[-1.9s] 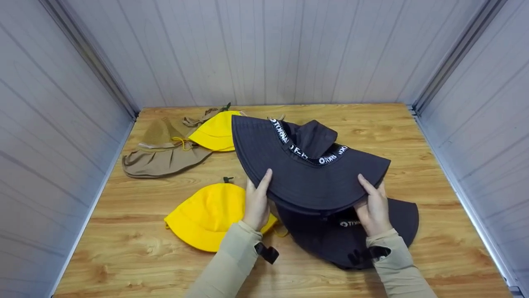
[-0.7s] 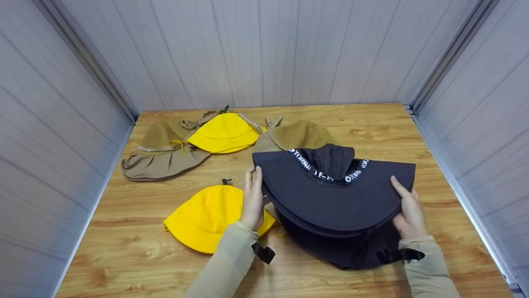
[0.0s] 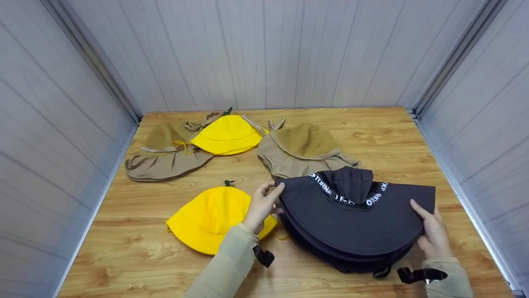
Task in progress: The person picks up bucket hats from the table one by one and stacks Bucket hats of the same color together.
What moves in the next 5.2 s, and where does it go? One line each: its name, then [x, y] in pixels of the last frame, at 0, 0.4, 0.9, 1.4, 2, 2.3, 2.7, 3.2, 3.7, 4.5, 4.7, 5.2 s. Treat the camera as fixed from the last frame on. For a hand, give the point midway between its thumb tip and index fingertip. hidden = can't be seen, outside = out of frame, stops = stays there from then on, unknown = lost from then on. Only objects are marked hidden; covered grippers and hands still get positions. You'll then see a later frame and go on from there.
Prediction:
dark navy bucket hat with lettered band: [354, 210] [356, 215] [350, 217] [347, 219] stops
left hand: [281, 183] [285, 193] [284, 200] [282, 199] [282, 201] [282, 200] [290, 202] [303, 215] [302, 218] [302, 218] [302, 217] [295, 202]

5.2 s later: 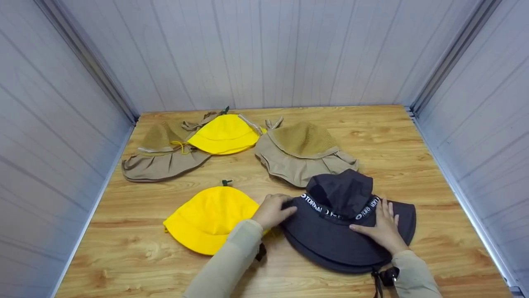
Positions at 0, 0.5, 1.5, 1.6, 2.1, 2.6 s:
left hand: [292, 201] [257, 168] [236, 154] [238, 154] stops

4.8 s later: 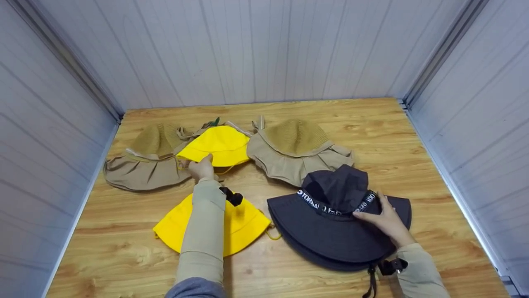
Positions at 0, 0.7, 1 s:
yellow bucket hat with green sprout: [217, 146] [207, 135] [201, 131]
left hand: [198, 154] [189, 146] [185, 142]
right hand: [364, 200] [346, 187] [341, 182]

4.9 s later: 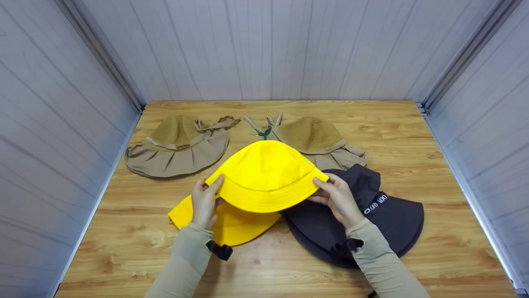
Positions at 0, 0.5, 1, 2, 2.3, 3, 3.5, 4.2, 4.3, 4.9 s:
yellow bucket hat with green sprout: [267, 175] [239, 193] [225, 207] [226, 210] [225, 209] [220, 208] stops
left hand: [216, 172] [189, 185] [169, 201] [174, 201] [184, 190] [274, 157] [281, 156] [270, 156] [271, 156] [284, 158]
right hand: [310, 176] [281, 195] [262, 203] [258, 208] [260, 203] [300, 199] stops

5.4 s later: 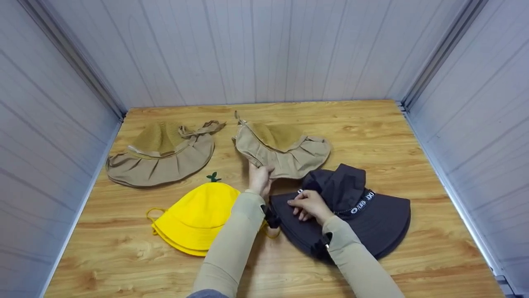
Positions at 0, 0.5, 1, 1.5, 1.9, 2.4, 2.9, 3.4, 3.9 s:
tan bucket hat with pleated brim: [281, 151] [274, 149] [278, 146] [287, 148] [294, 153] [290, 159] [275, 157] [271, 160] [271, 159]
left hand: [267, 159] [267, 154] [264, 149] [265, 152] [255, 147] [242, 143] [231, 146] [224, 154] [217, 162]
right hand: [288, 201] [284, 189] [302, 154] [322, 146] [329, 153] [326, 155] [323, 150] [318, 152] [311, 162]

